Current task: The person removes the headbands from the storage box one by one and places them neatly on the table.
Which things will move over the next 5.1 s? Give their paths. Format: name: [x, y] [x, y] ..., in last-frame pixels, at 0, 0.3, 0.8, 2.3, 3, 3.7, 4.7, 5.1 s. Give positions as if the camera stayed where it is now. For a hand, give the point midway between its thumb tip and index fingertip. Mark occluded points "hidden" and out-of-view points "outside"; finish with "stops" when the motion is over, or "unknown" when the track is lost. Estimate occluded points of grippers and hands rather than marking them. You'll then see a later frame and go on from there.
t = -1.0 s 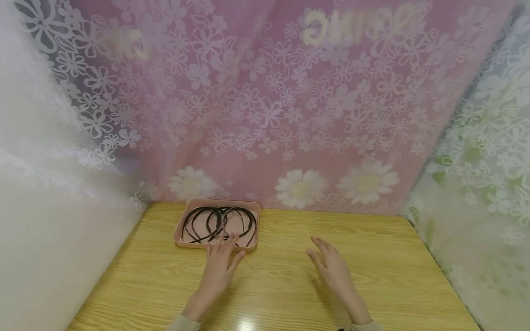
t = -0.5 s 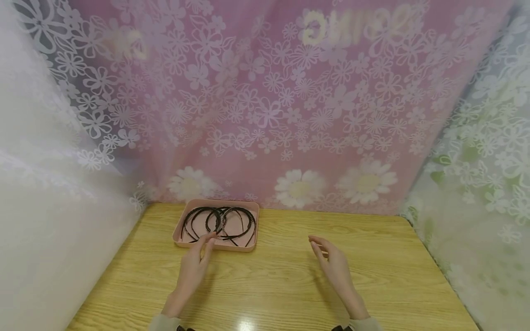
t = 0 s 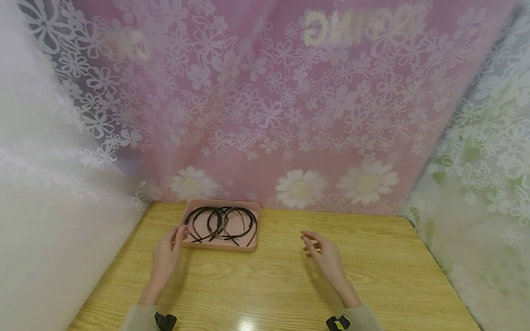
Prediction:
pink plastic tray: [219, 224] [219, 224] [219, 224] [218, 225] [221, 226] [230, 229] [241, 230] [247, 230]
black toothed headband: [240, 224] [240, 224] [240, 224] [239, 224] [243, 226] [252, 228] [262, 229] [268, 230]
black toothed headband: [205, 223] [205, 223] [205, 223] [203, 224] [207, 225] [215, 227] [226, 229] [231, 229]
left hand: [192, 227] [183, 225] [182, 216] [187, 221] [190, 222] [199, 224] [209, 225] [215, 226]
right hand: [307, 235] [298, 231] [283, 224] [262, 228] [267, 229] [276, 231] [288, 231] [294, 231]

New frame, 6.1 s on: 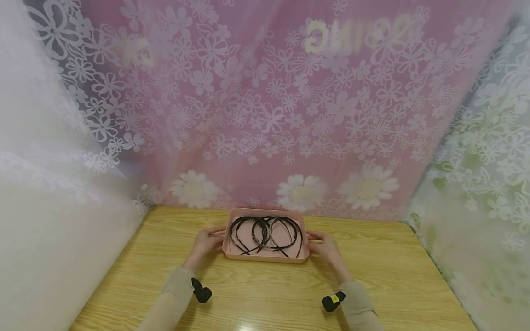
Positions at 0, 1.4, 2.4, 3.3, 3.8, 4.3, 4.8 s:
pink plastic tray: [266, 235] [273, 236] [273, 240] [273, 247] [274, 248] [273, 251] [273, 255]
black toothed headband: [286, 235] [292, 237] [293, 240] [294, 246] [294, 247] [294, 250] [294, 254]
black toothed headband: [249, 234] [255, 235] [254, 239] [254, 245] [254, 246] [254, 249] [253, 253]
left hand: [232, 231] [240, 228] [239, 232] [237, 238] [237, 240] [236, 242] [235, 247]
right hand: [312, 236] [317, 232] [318, 236] [320, 243] [321, 244] [321, 247] [321, 252]

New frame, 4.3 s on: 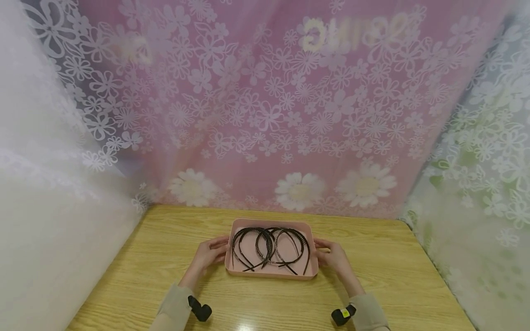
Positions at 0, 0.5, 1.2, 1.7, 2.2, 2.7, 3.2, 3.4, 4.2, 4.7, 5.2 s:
pink plastic tray: [272, 249] [272, 253] [273, 259] [272, 263] [273, 266] stops
black toothed headband: [292, 248] [293, 252] [293, 258] [294, 261] [294, 264] stops
black toothed headband: [253, 247] [252, 251] [253, 257] [252, 260] [252, 264] stops
left hand: [235, 240] [234, 245] [233, 250] [233, 254] [233, 257] [232, 259] [235, 249] [237, 244] [245, 251] stops
right hand: [319, 245] [319, 249] [321, 255] [321, 258] [322, 262] [322, 264] [322, 264] [322, 264] [324, 245] [311, 234] [303, 239]

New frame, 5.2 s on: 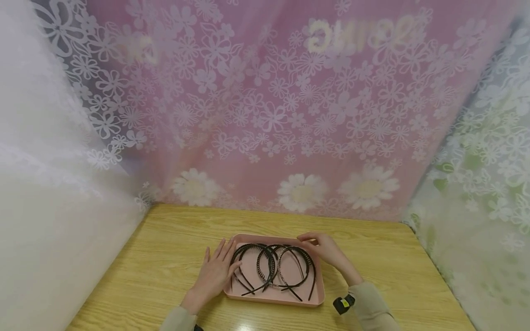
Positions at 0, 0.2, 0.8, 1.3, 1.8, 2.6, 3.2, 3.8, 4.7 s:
black toothed headband: [296, 268] [296, 268] [296, 268] [296, 269] [296, 269] [297, 267] [297, 251] [307, 248] [334, 241]
right hand: [305, 240] [304, 241] [303, 247] [305, 250] [308, 249] [311, 248] [313, 235] [323, 231] [352, 228]

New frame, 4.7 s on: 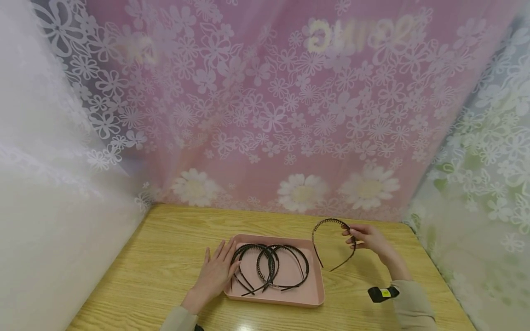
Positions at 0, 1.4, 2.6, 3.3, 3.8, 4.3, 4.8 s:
right hand: [352, 228] [356, 233] [349, 232] [349, 234] [350, 235] [348, 226] [342, 215]

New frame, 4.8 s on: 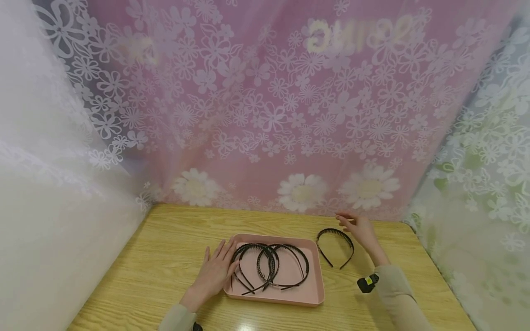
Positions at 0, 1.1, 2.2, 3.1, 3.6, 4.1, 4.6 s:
black toothed headband: [254, 267] [254, 267] [254, 267] [253, 267] [256, 263] [264, 259] [278, 248]
right hand: [342, 215] [312, 223] [282, 253] [272, 256] [276, 251] [285, 246] [299, 235]

